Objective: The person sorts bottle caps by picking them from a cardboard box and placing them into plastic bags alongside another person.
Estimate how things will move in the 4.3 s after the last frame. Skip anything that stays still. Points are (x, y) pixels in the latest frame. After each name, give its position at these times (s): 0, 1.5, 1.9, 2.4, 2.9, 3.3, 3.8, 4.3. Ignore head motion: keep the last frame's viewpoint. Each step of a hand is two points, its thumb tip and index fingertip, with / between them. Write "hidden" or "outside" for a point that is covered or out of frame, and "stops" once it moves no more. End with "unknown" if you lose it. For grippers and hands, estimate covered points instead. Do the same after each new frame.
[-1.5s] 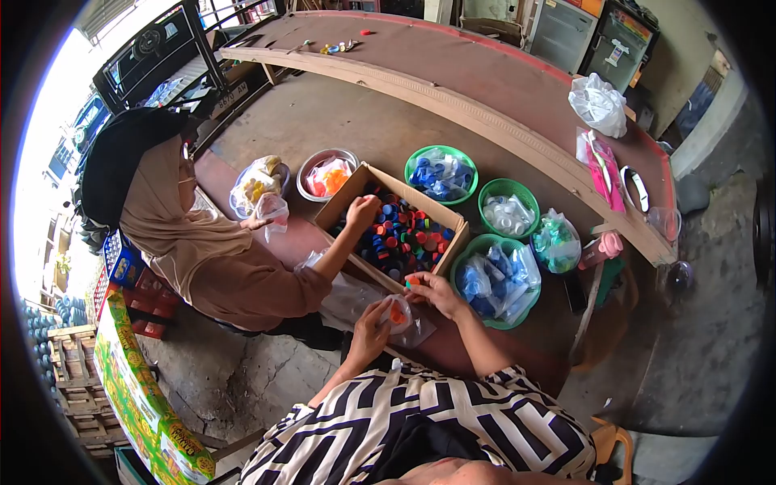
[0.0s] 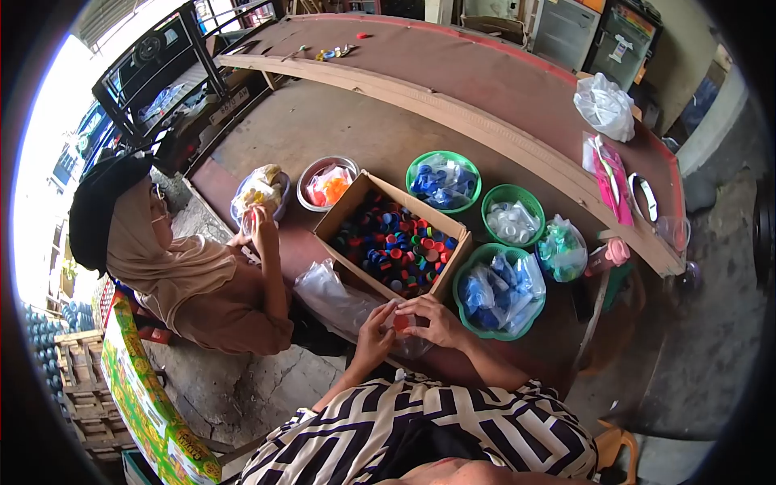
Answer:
left hand: (392, 326)/(395, 299) (384, 339)/(389, 310) (386, 335)/(391, 307) (388, 335)/(395, 307) (378, 337)/(380, 308) (380, 333)/(383, 305) (381, 342)/(385, 314) (385, 334)/(389, 305)
right hand: (407, 322)/(402, 309) (394, 236)/(390, 220) (384, 258)/(378, 254) (375, 270)/(374, 268) (380, 259)/(381, 249) (397, 285)/(391, 279) (417, 269)/(416, 267) (401, 281)/(399, 276)

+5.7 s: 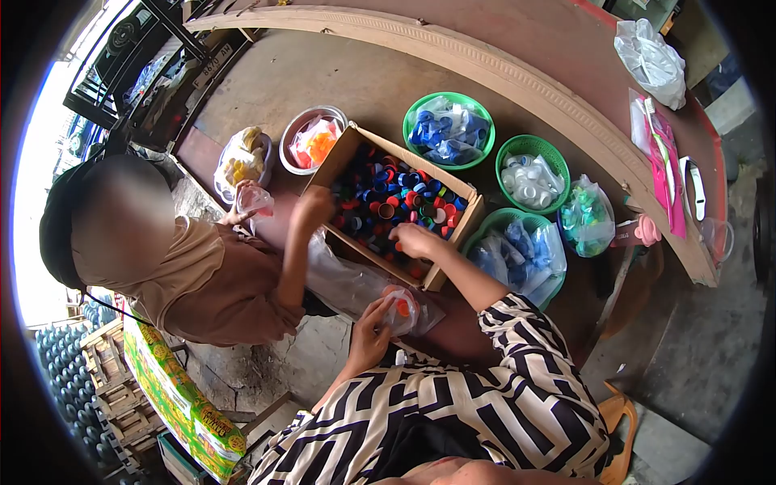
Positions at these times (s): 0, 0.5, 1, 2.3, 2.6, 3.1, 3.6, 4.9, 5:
clear plastic bag with orange caps: (403, 310) (401, 309) (398, 313) (395, 321) (394, 322) (392, 324) (393, 327) (388, 333) (388, 333)
left hand: (385, 325)/(394, 295) (383, 324)/(391, 294) (380, 326)/(389, 297) (377, 333)/(386, 304) (376, 334)/(384, 306) (375, 338)/(381, 308) (376, 337)/(384, 309) (372, 342)/(379, 316) (372, 342)/(379, 316)
right hand: (400, 238)/(390, 233) (391, 229)/(388, 224) (422, 240)/(414, 242) (436, 199)/(427, 198) (438, 208)/(434, 207) (445, 214)/(447, 213) (435, 222)/(430, 209) (427, 218)/(428, 211) (427, 214)/(428, 207)

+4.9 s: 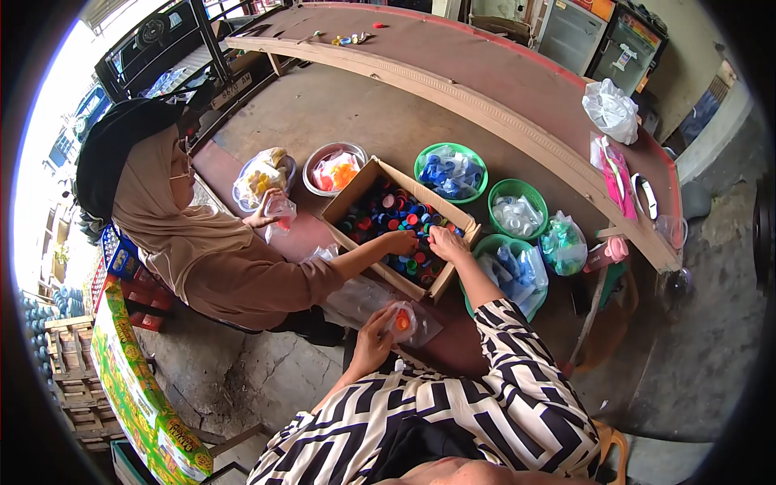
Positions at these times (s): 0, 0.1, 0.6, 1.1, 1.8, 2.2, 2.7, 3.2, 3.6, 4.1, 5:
red-orange bottle cap: hidden hidden (428, 236) (426, 301) (412, 318) hidden hidden hidden hidden hidden hidden
left hand: (387, 332)/(397, 306) (387, 332)/(397, 306) (387, 332)/(398, 307) (398, 322)/(407, 295) (401, 324)/(409, 296) (400, 325)/(409, 298) (397, 329)/(407, 302) (399, 325)/(407, 299) (392, 323)/(401, 298) (402, 321)/(410, 295) (392, 329)/(403, 305)
right hand: (431, 240)/(433, 234) (431, 237)/(433, 231) (427, 242)/(426, 227) (427, 302)/(428, 290) (417, 322)/(414, 303) (431, 297)/(428, 289) (439, 240)/(437, 240) (439, 250)/(439, 248) (424, 243)/(426, 241) (430, 298)/(426, 288) (447, 235)/(448, 239)

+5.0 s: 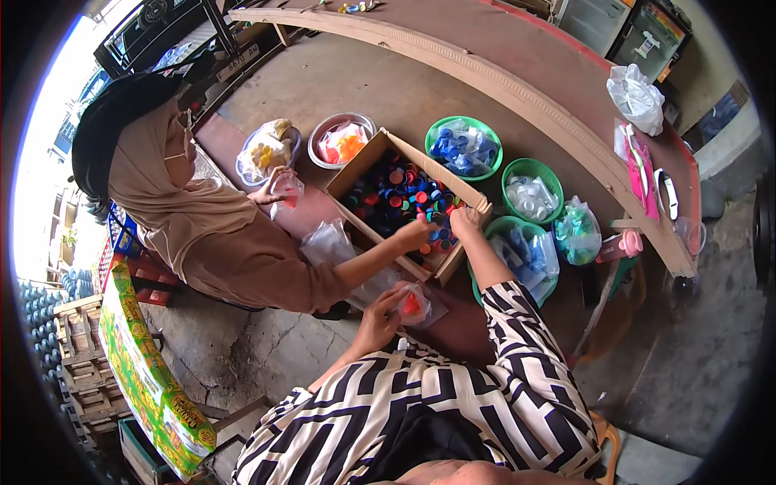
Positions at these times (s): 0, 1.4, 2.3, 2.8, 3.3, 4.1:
clear plastic bag with orange caps: (411, 304) (416, 302) (412, 304) (425, 315) (427, 330) (441, 340)
red-orange bottle cap: hidden (452, 213) (432, 259) hidden hidden hidden
left hand: (394, 313)/(407, 288) (397, 306)/(408, 281) (397, 309)/(406, 284) (420, 314)/(429, 293) (426, 347)/(423, 293) (434, 357)/(437, 342)
right hand: (457, 214)/(458, 217) (452, 217)/(449, 215) (434, 265)/(440, 260) (426, 333)/(428, 324) (432, 338)/(428, 332) (456, 328)/(457, 320)

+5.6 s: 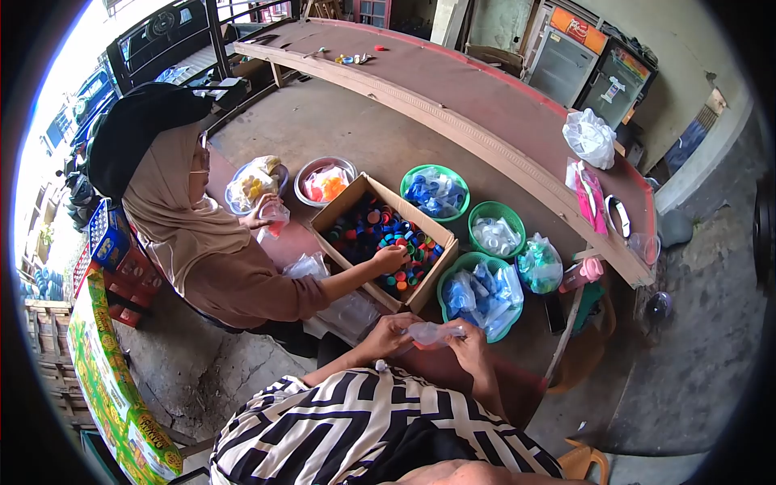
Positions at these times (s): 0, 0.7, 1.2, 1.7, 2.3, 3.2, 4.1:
clear plastic bag with orange caps: (428, 336) (420, 338) (419, 343) (428, 347) (426, 338) (435, 308) (403, 340)
left hand: (419, 334)/(426, 323) (417, 330)/(415, 325) (418, 327)/(405, 328) (421, 345)/(423, 329) (423, 342)/(426, 333) (419, 340)/(423, 326) (388, 340)/(384, 341)
right hand: (441, 331)/(443, 324) (443, 332)/(445, 328) (443, 336)/(446, 334) (444, 338)/(450, 338) (435, 350)/(440, 319) (441, 315)/(437, 301) (423, 349)/(426, 336)

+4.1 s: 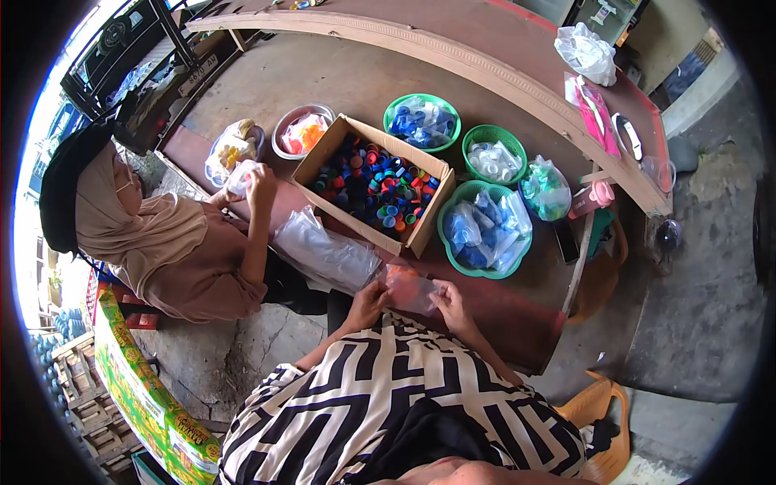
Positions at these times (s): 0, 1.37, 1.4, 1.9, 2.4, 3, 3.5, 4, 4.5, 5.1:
left hand: (391, 289)/(387, 290) (384, 301)/(380, 292) (384, 300)/(381, 292) (381, 295)/(376, 287) (382, 294)/(373, 281) (388, 291)/(386, 286) (401, 306)/(397, 284) (390, 300)/(393, 295) (387, 292)/(389, 286) (394, 283)/(390, 276)
right hand: (430, 293)/(431, 278) (416, 306)/(413, 297) (416, 304)/(414, 296) (415, 303)/(416, 296) (414, 303)/(419, 293) (403, 311)/(399, 280) (407, 303)/(400, 290) (413, 305)/(413, 287) (416, 293)/(417, 282) (417, 278)/(417, 277)

